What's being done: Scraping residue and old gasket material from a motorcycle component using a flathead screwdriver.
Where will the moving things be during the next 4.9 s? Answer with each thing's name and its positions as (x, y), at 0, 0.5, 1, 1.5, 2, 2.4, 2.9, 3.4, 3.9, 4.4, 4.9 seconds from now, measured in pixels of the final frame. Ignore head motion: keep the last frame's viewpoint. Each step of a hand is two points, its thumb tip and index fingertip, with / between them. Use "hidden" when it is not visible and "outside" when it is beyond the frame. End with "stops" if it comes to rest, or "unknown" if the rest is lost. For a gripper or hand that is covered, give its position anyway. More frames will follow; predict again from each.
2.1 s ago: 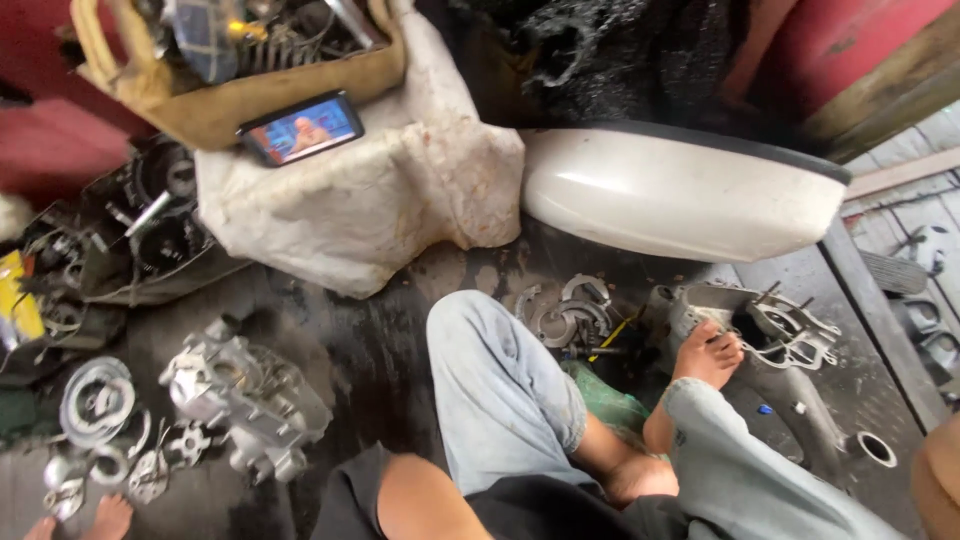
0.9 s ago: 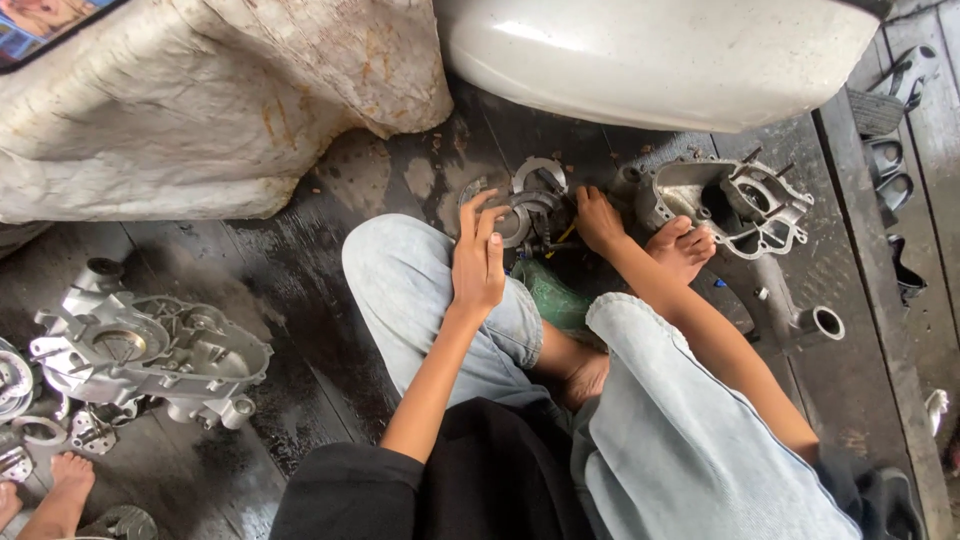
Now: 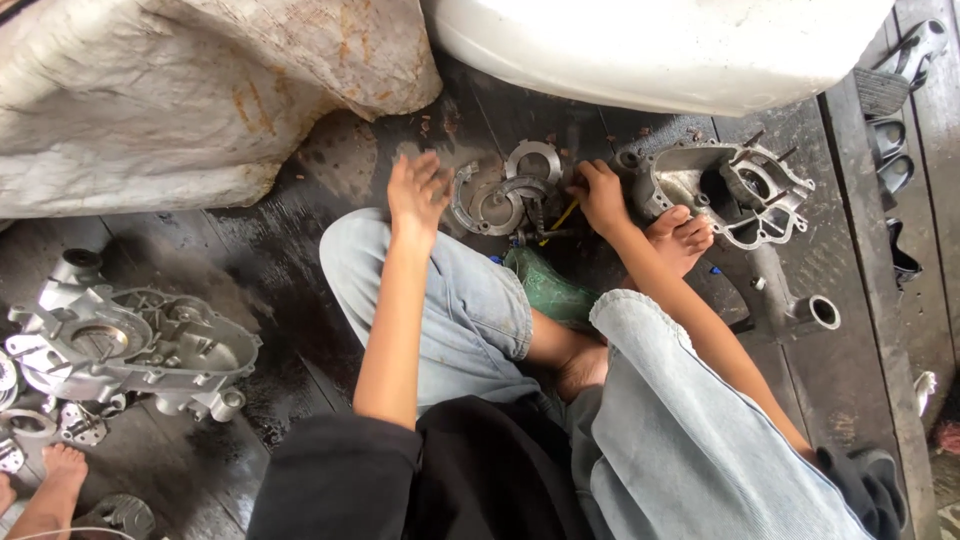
curved grey metal brake shoe: (521, 185) (521, 185) (527, 181) (536, 166) (578, 215) (576, 311) (602, 342) (621, 393) (616, 401) (609, 404) (577, 383)
flathead screwdriver with blue and amber handle: hidden (589, 182) (614, 202) (615, 203) (697, 239) (727, 329) (759, 362) (761, 381) (762, 391) (757, 396) (734, 389)
left hand: (402, 154)/(430, 151) (459, 172)/(435, 167) (507, 192)/(497, 167) (516, 195)/(505, 186) (557, 281)/(535, 274) (552, 381)/(516, 394) (553, 374)/(601, 353) (577, 452)/(631, 434) (571, 449)/(623, 422) (567, 449)/(618, 445) (514, 426)/(578, 401)
right hand: (569, 184)/(579, 175) (562, 172)/(574, 177) (592, 178)/(596, 176) (594, 178)/(593, 178) (668, 244)/(626, 189) (671, 342)/(665, 271) (704, 377)/(692, 302) (740, 419)/(680, 333) (741, 432)/(677, 340) (729, 429)/(674, 341) (686, 416)/(672, 333)

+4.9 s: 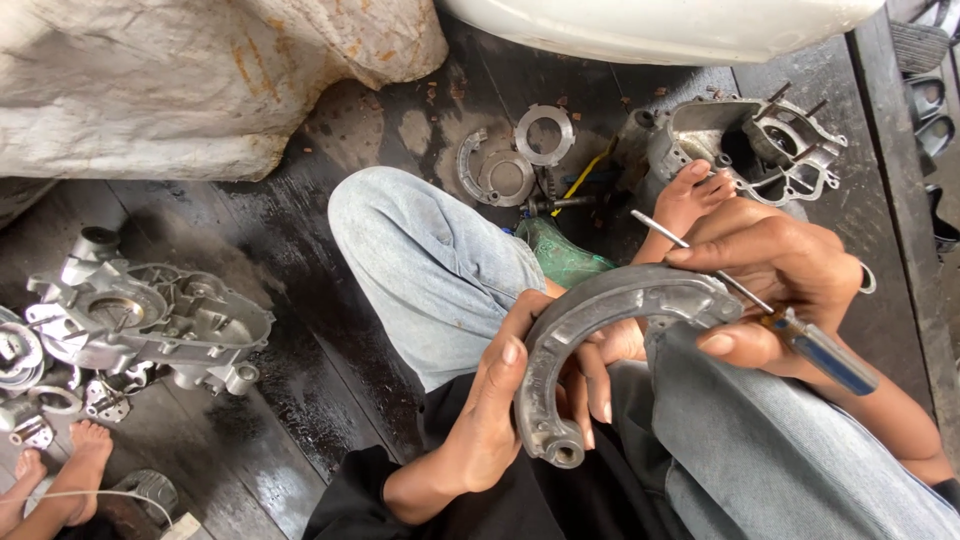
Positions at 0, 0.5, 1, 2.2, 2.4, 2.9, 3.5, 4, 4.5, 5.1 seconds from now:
curved grey metal brake shoe: (585, 307) (587, 305) (583, 304) (419, 255) (420, 263) (418, 387) (400, 399) (426, 404) stops
flathead screwdriver with blue and amber handle: (761, 305) (771, 300) (775, 305) outside outside (828, 493) (768, 483) (751, 451) (741, 467) (788, 534)
left hand: (515, 341)/(587, 328) (518, 342)/(601, 339) (518, 354)/(596, 346) (379, 394)/(492, 303) (395, 380)/(486, 294) (394, 518)/(491, 392) (389, 519)/(479, 399) (416, 521)/(501, 403) (410, 515)/(498, 393) (403, 517)/(492, 398)
right hand: (706, 337)/(690, 252) (718, 324)/(708, 246) (721, 334)/(708, 246) outside outside (706, 491)/(661, 480) (708, 499)/(697, 481) (667, 451)/(679, 459) (650, 460)/(676, 467) (662, 510)/(708, 515)

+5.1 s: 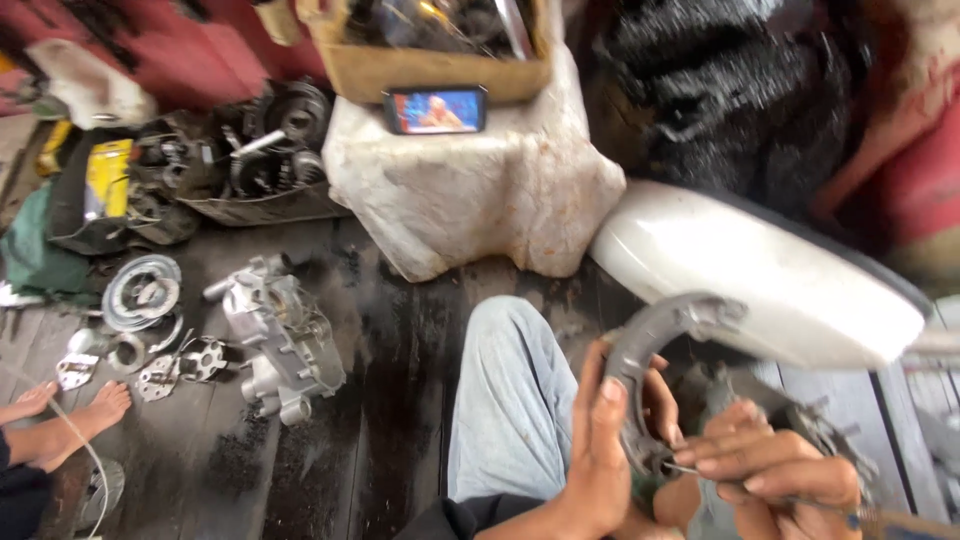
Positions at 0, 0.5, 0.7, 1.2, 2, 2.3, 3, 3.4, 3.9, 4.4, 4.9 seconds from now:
curved grey metal brake shoe: (641, 336) (621, 310) (620, 314) (614, 306) (609, 313) (599, 311) (595, 315) (601, 314) (625, 322) (638, 331) (637, 329)
flathead screwdriver with blue and amber handle: (810, 503) (803, 507) (786, 524) (759, 526) (759, 533) (768, 527) (769, 530) (776, 489) outside outside outside
left hand: (615, 379)/(655, 369) (611, 358)/(635, 348) (611, 377)/(617, 359) (610, 372)/(616, 347) (602, 383)/(605, 352) (589, 382)/(599, 352) (589, 382)/(598, 359) (590, 378)/(608, 365) (605, 373)/(634, 363) stops
right hand: (730, 491)/(761, 488) (728, 497)/(723, 466) (699, 495)/(703, 456) (704, 497)/(700, 472) (710, 506)/(703, 482) (685, 500)/(683, 478) (685, 493)/(695, 496) (684, 472)/(718, 471) (662, 525)/(653, 467) (656, 519)/(667, 467) (670, 503)/(654, 473)

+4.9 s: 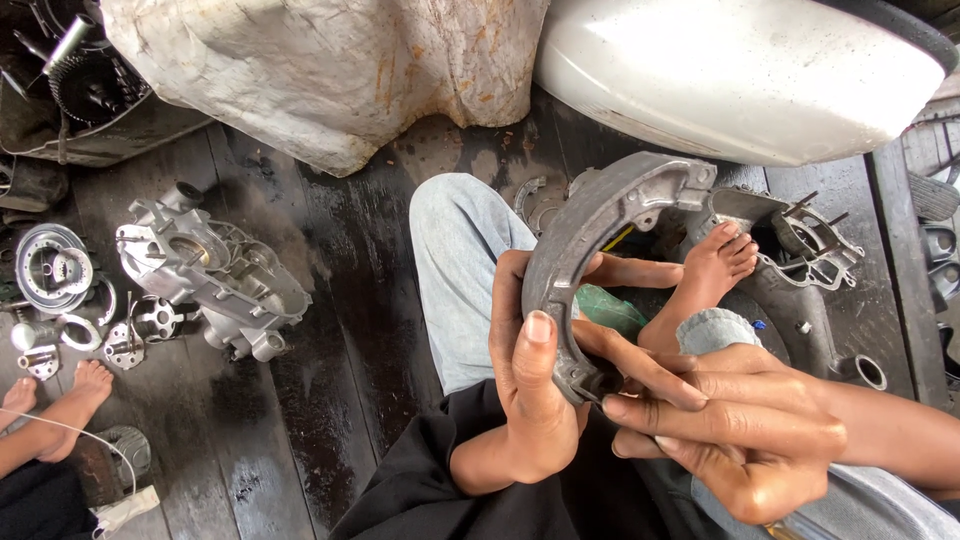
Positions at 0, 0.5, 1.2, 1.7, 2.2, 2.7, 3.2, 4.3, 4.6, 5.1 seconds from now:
curved grey metal brake shoe: (574, 229) (592, 227) (591, 231) (559, 226) (554, 225) (551, 232) (539, 235) (509, 230) (505, 232) (479, 244)
flathead screwdriver with blue and amber handle: (727, 488) (710, 475) (708, 482) (733, 477) (739, 470) (738, 474) (750, 452) (750, 470) (738, 464) (739, 480)
left hand: (537, 317)/(583, 282) (553, 305)/(586, 283) (551, 317)/(588, 297) (541, 314)/(565, 289) (534, 318)/(555, 300) (550, 324)/(556, 305) (524, 325)/(550, 292) (500, 332)/(533, 280) (491, 331)/(532, 281) (473, 356)/(507, 288)
right hand: (646, 427)/(623, 398) (611, 415)/(638, 399) (609, 434)/(652, 426) (604, 419)/(650, 408) (612, 403)/(669, 406) (611, 393)/(674, 403) (634, 417)/(681, 414) (617, 404)/(668, 409) stops

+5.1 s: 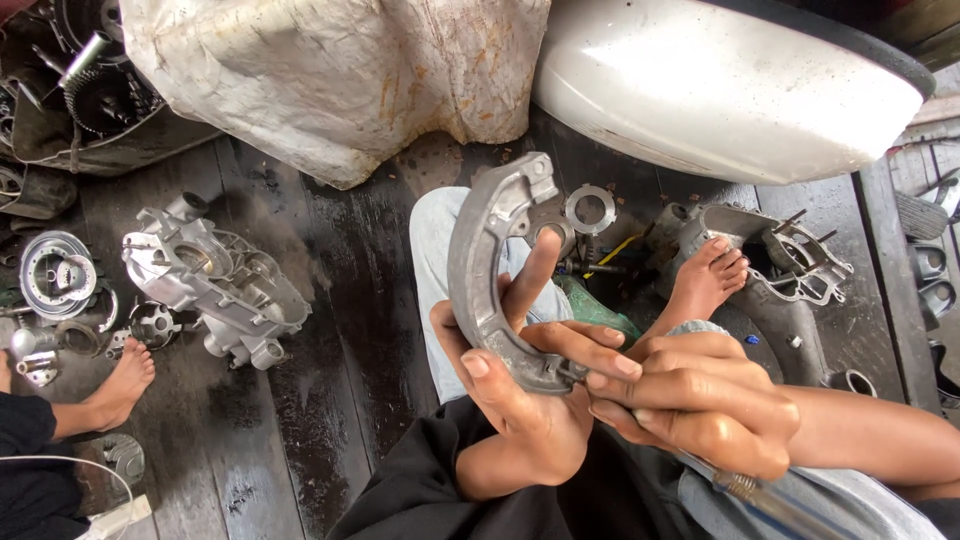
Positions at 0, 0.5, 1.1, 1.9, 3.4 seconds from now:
curved grey metal brake shoe: (474, 252) (501, 247) (467, 265) (460, 275) (415, 348)
flathead screwdriver with blue and amber handle: (715, 476) (737, 427) (726, 470) (730, 459) (726, 476)
left hand: (467, 355)/(500, 294) (477, 340)/(526, 289) (454, 373)/(481, 288) (455, 387)/(472, 296) (474, 445)/(481, 329)
right hand: (605, 407)/(650, 411) (613, 406)/(669, 409) (609, 420)/(625, 410) (638, 429)/(635, 410) (614, 417)/(633, 407)

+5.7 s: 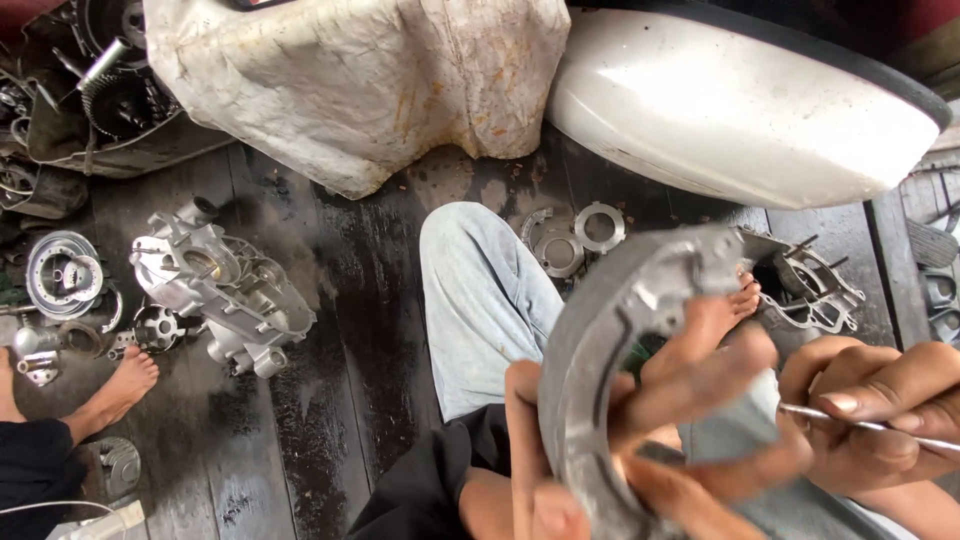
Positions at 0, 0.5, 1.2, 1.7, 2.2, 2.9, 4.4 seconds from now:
curved grey metal brake shoe: hidden hidden (563, 260) (595, 238) (651, 257) (696, 283) (713, 323)
flathead screwdriver with blue and amber handle: (907, 435) (927, 437) (897, 431) (817, 494) (790, 491) (756, 506) (746, 514)
right hand: (888, 431)/(877, 404) (891, 398)/(796, 409) (808, 415)/(863, 418) (698, 498)/(732, 444) (666, 467)/(683, 424) (639, 455)/(650, 422) (631, 459)/(639, 420)

